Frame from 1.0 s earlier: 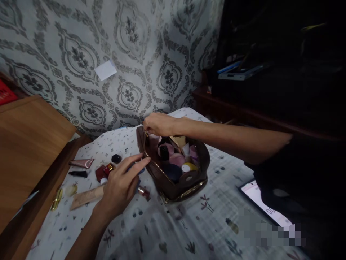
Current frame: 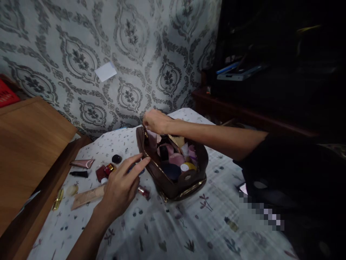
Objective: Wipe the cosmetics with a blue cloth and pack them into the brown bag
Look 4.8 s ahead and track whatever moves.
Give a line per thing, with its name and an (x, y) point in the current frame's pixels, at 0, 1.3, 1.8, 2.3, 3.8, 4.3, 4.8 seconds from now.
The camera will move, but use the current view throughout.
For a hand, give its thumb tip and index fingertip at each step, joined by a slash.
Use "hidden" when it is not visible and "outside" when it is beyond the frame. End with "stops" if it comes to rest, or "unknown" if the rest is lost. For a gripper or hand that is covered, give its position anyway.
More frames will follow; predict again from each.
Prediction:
blue cloth: hidden (132, 184) (91, 186) (101, 182) (101, 175) (100, 178) (94, 184)
left hand: (133, 172)/(149, 159) (129, 173)/(137, 162) (85, 175)/(89, 170) (103, 173)/(104, 167) (108, 172)/(106, 166) (105, 172)/(104, 167) (98, 168)/(96, 170)

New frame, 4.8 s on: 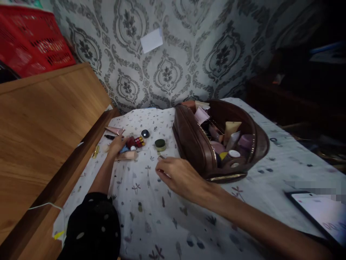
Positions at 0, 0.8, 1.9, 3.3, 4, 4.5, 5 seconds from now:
blue cloth: (124, 149) (127, 147) (148, 168) (160, 155) (151, 166) (152, 173) (149, 176)
dark red bottle with white cap: (131, 144) (131, 144) (159, 173) (164, 165) (160, 175) (162, 174) (164, 173)
left hand: (129, 137)/(126, 138) (130, 135)/(127, 134) (144, 163)/(148, 159) (152, 163)/(161, 157) (155, 169)/(156, 161) (156, 176)/(160, 172) (153, 184)/(155, 179)

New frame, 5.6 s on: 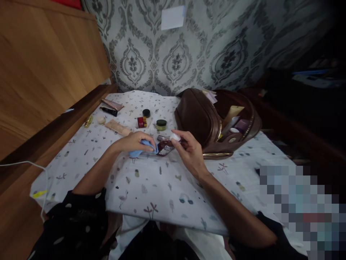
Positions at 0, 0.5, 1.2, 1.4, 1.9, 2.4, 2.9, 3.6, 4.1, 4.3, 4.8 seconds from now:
blue cloth: (144, 147) (153, 147) (157, 146) (155, 151) (149, 152) (156, 153) (159, 148) (161, 149) (160, 158) (159, 158) (155, 156)
dark red bottle with white cap: (166, 146) (168, 145) (168, 147) (169, 146) (166, 147) (172, 147) (172, 148) (173, 148) (173, 149) (173, 149) (168, 147)
left hand: (156, 150)/(156, 150) (156, 150)/(158, 152) (162, 145)/(166, 143) (160, 151)/(163, 150) (154, 149)/(157, 149) (163, 152)/(163, 151) (165, 142)/(167, 141) (165, 143)/(168, 141) (168, 152)/(166, 152) (170, 161)/(166, 152) (164, 155)/(168, 144)
right hand: (172, 140)/(170, 133) (173, 139)/(175, 136) (172, 141)/(174, 138) (172, 140)/(175, 139) (171, 143)/(168, 135) (173, 139)/(179, 139) (173, 140)/(175, 137) (174, 141)/(176, 139) (175, 138)/(178, 136) (175, 138)/(178, 141) (177, 139)/(175, 138)

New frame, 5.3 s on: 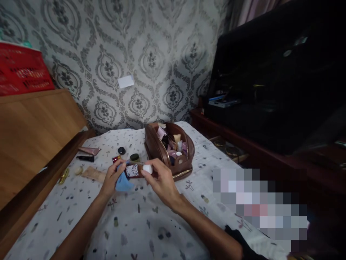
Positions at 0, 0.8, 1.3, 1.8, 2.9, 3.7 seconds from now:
blue cloth: (123, 183) (154, 163) (157, 161) (155, 156) (143, 145) (141, 145)
dark red bottle with white cap: (137, 170) (184, 126) (162, 132) hidden (159, 140) (156, 140)
left hand: (127, 163)/(129, 164) (162, 151)/(165, 147) (158, 152)/(163, 147) (158, 145)/(160, 141) (159, 141)/(159, 138) (154, 140)/(151, 140)
right hand: (143, 170)/(144, 168) (189, 122)/(188, 122) (161, 128)/(159, 127) unknown

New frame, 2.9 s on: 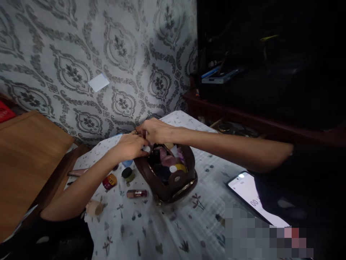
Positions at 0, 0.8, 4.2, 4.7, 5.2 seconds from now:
pale pink tube with silver cap: hidden (146, 141) (147, 125) (147, 130) (143, 135)
left hand: (146, 153)/(146, 147) (139, 153)/(137, 152) unknown
right hand: (148, 141)/(145, 140) (146, 137)/(141, 136) (139, 127)/(146, 117) (144, 131)/(145, 123) (143, 139)/(140, 136)

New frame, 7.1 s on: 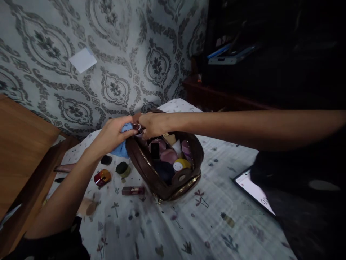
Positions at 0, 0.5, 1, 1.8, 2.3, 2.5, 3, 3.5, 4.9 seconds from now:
blue cloth: (122, 145) (120, 145) (120, 145) (119, 145) (119, 145) (118, 146) (119, 147) (120, 147) (113, 146)
left hand: (137, 130)/(134, 129) (137, 129)/(135, 128) (137, 130)/(135, 128) (134, 129)/(134, 127) (135, 129)/(135, 127) (136, 130)/(135, 127) (135, 128)/(136, 127) (134, 126)/(135, 124) (121, 129)/(127, 129)
right hand: (146, 139)/(147, 137) (156, 152)/(157, 146) (154, 153)/(151, 146) (146, 142)/(139, 144) (142, 142)/(136, 145) (143, 142)/(137, 146) (147, 143)/(139, 143) (147, 136)/(143, 135) (136, 121)/(136, 127)

